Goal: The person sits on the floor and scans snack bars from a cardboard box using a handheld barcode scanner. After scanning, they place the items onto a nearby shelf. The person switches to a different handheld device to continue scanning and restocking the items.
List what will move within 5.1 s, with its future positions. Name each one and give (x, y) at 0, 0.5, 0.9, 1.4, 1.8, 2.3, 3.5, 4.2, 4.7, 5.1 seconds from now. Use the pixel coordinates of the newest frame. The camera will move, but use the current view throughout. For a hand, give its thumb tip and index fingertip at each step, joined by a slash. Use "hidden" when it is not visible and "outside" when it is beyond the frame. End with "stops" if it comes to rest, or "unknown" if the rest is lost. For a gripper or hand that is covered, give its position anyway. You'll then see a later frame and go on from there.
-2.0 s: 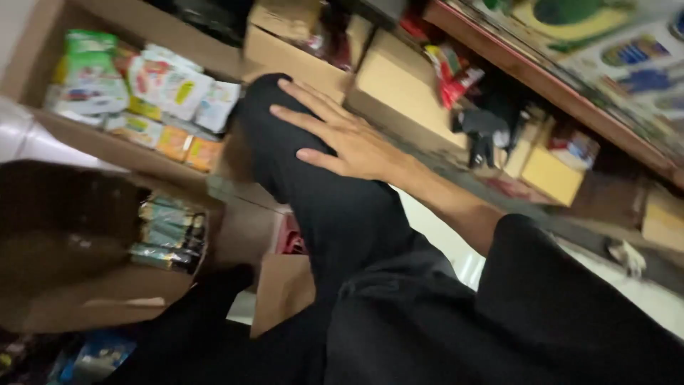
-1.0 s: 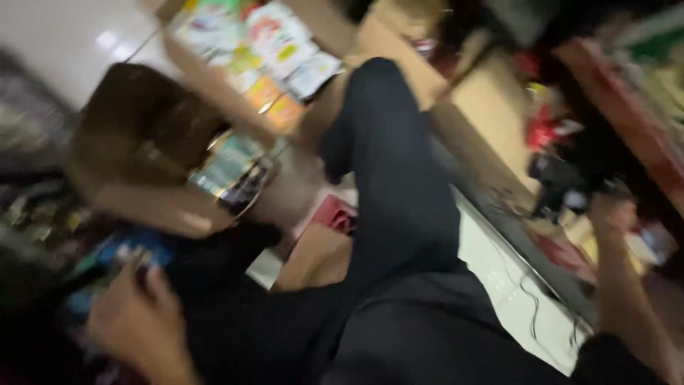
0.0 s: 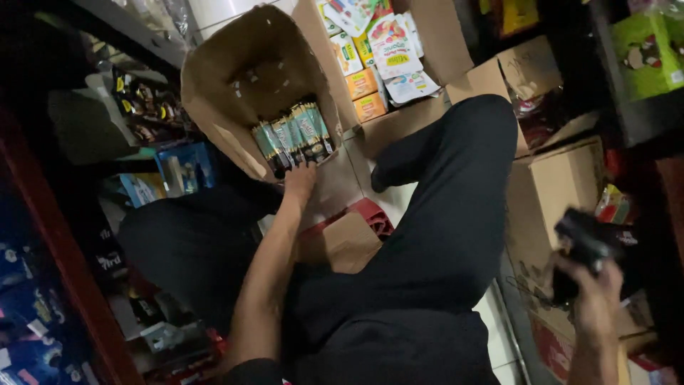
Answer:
black handheld barcode scanner: (586, 242) outside (351, 20) (313, 43) (318, 49) (322, 67) (302, 92) (295, 68) (288, 56) (281, 42)
worn open brown cardboard box: (262, 94) (285, 139) (285, 150) stops
teal and black snack bars: hidden hidden hidden hidden (235, 103) (236, 91) (237, 75) (239, 95) (270, 112) (260, 102)
left hand: (308, 170)/(307, 166) (334, 206)/(327, 200) (325, 191)/(322, 192) (329, 166)/(303, 160) (308, 152)/(298, 143) (264, 93)/(281, 89) (235, 72)/(250, 61) (270, 118)/(280, 108) (304, 149)/(302, 140) (308, 159)/(308, 159)
right hand: (562, 262)/(561, 251) (536, 27)/outside (392, 38)/(389, 14) (363, 74)/(364, 63) (362, 75)/(360, 55) (352, 88)/(344, 63) (334, 115)/(321, 99) (335, 101)/(322, 78) (337, 109)/(326, 87) (341, 101)/(333, 83)

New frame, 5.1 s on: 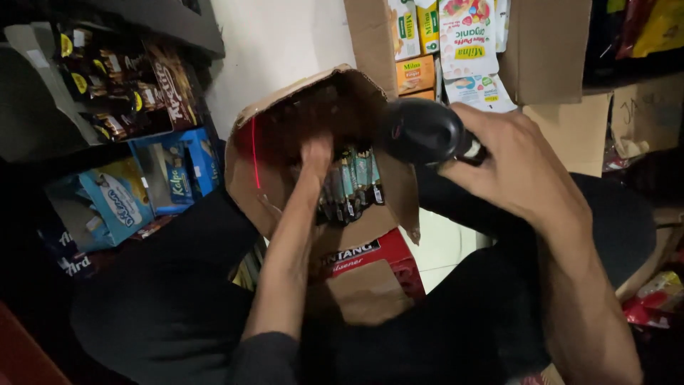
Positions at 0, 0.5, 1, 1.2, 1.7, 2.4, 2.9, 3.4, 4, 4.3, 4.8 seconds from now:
black handheld barcode scanner: (427, 134) (419, 120) (425, 106) (422, 110) (431, 109) (396, 143) (386, 150) (400, 126) (408, 128) (407, 115) (411, 118)
teal and black snack bars: hidden hidden hidden hidden (350, 174) (337, 145) (339, 142) (325, 145) (311, 115) stops
left hand: (326, 140)/(325, 138) (339, 166)/(322, 154) (345, 166)/(344, 149) (346, 169)/(342, 152) (348, 158)/(330, 145) (318, 121)/(327, 101) (317, 117)/(327, 95) (323, 136)/(319, 126) (312, 128)/(311, 119) (346, 148)/(332, 131) (350, 152)/(326, 140)
right hand: (441, 166)/(433, 135) (439, 153)/(427, 112) (440, 143)/(431, 99) (440, 145)/(425, 96) (443, 145)/(431, 99) (406, 171)/(413, 145) (402, 168)/(420, 163) (423, 161)/(411, 122) (430, 164)/(425, 136) (429, 152)/(417, 113) (426, 152)/(422, 110)

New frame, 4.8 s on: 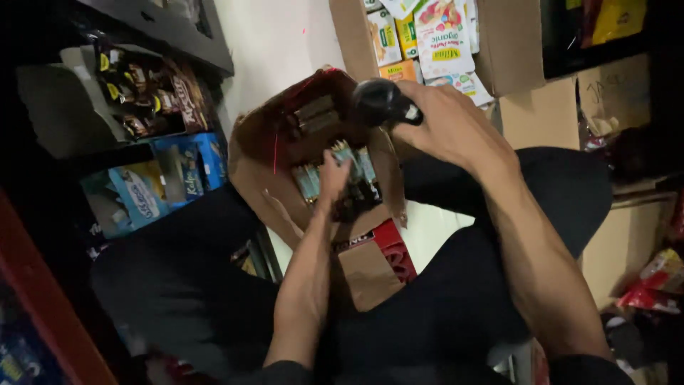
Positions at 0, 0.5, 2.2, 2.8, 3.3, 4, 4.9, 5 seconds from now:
black handheld barcode scanner: (384, 103) (378, 129) (380, 133) (379, 112) (377, 114) (381, 104) (373, 133) (376, 133)
teal and black snack bars: (347, 166) (343, 136) (320, 138) (314, 132) (314, 132) hidden hidden hidden
left hand: (351, 157)/(330, 148) (331, 122)/(341, 119) (327, 106)/(324, 110) (350, 160)/(341, 159) (346, 150)/(333, 145) (329, 132)/(331, 130) (318, 106)/(336, 107) (318, 105)/(335, 105)
right hand: (397, 129)/(394, 97) (387, 151)/(392, 130) (398, 154)/(393, 131) (403, 140)/(398, 114) (394, 138)/(389, 111) (394, 128)/(394, 105) (390, 155)/(388, 133) (390, 157)/(387, 131)

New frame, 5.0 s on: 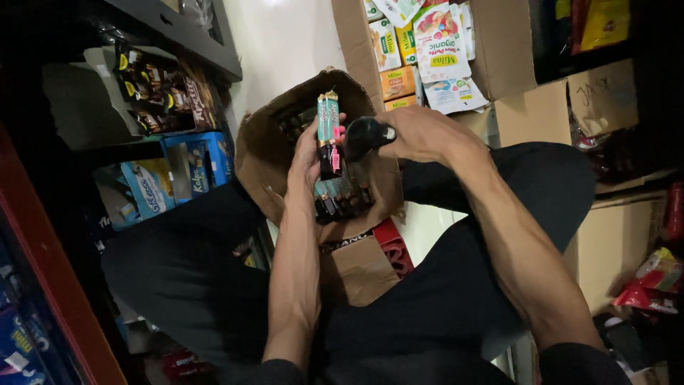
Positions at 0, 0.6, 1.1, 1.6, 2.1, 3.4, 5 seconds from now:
black handheld barcode scanner: (369, 136) (367, 118) (364, 114) (361, 110) (364, 104) (358, 138) (353, 106)
teal and black snack bars: (329, 135) (303, 119) (301, 120) (304, 125) hidden hidden hidden
teal and black snack bars: hidden (348, 169) (348, 169) (344, 161) (341, 154) (322, 146) (307, 123)
left hand: (317, 116)/(333, 117) (322, 150)/(320, 141) (317, 151)/(313, 147) (356, 160)/(346, 158) (336, 153)/(326, 150) (322, 126)/(337, 129) (332, 159)/(328, 157)
right hand: (381, 157)/(379, 135) (381, 142)/(375, 119) (380, 138)/(373, 114) (373, 132)/(368, 111) (373, 129)/(373, 108) (368, 152)/(375, 143) (368, 130)/(365, 109)

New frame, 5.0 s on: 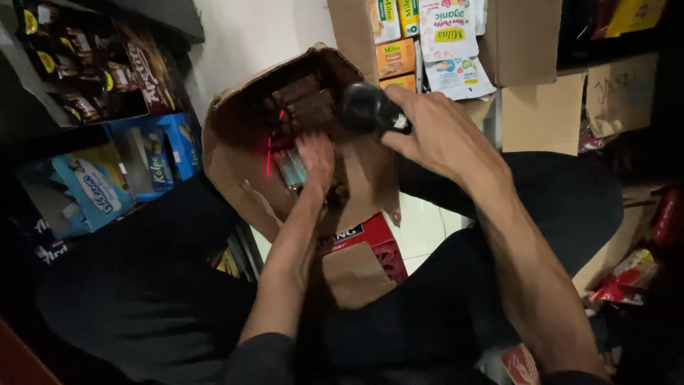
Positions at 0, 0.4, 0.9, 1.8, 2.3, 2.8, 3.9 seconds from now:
black handheld barcode scanner: (372, 109) (372, 108) (373, 107) (368, 140) (367, 145) (369, 123) (371, 114)
teal and black snack bars: hidden hidden (333, 164) (315, 130) (316, 131) (310, 114) (303, 114)
left hand: (324, 139)/(320, 137) (327, 145)/(320, 137) (335, 150)/(321, 135) (305, 100)/(321, 92) (305, 102)/(321, 93) (328, 116)/(324, 124) (314, 152)/(306, 138)
right hand: (390, 142)/(386, 113) (391, 140)/(385, 111) (392, 136)/(387, 104) (382, 159)/(385, 141) (379, 166)/(381, 150) (381, 150)/(383, 126) (390, 142)/(383, 116)

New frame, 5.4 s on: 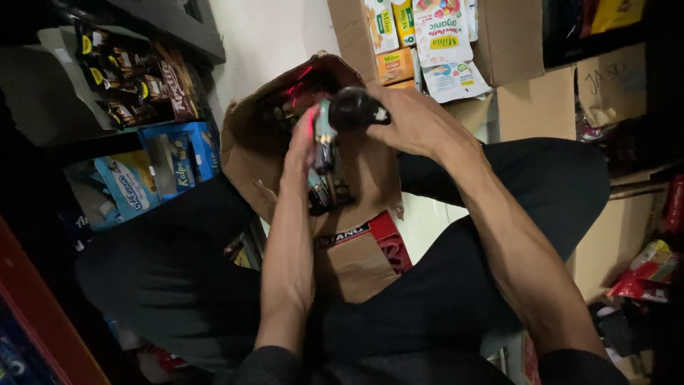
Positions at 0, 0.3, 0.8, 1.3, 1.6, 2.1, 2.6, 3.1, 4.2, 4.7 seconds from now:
black handheld barcode scanner: (356, 110) (358, 104) (354, 106) (359, 104) (360, 105) (359, 110) (367, 126) (360, 124) (360, 113) (357, 105)
teal and black snack bars: (323, 137) (303, 107) (289, 100) (296, 94) (296, 94) (296, 94) (296, 94) (296, 94) hidden hidden
teal and black snack bars: hidden hidden hidden hidden hidden (327, 164) (327, 137) (327, 136) (292, 90) (286, 81)
left hand: (311, 103)/(323, 105) (330, 126)/(313, 106) (313, 122)/(308, 110) (337, 168)/(331, 150) (339, 166)/(336, 155) (340, 169)/(322, 152) (320, 122)/(327, 111) (314, 120)/(325, 103) (303, 127)/(303, 127) (304, 157)/(296, 156)
right hand: (370, 133)/(370, 114) (371, 129)/(368, 105) (370, 130)/(368, 110) (379, 127)/(376, 97) (375, 125)/(369, 99) (373, 124)/(373, 106) (372, 143)/(383, 125) (366, 138)/(372, 122) (373, 133)/(370, 113) (371, 126)/(373, 109)

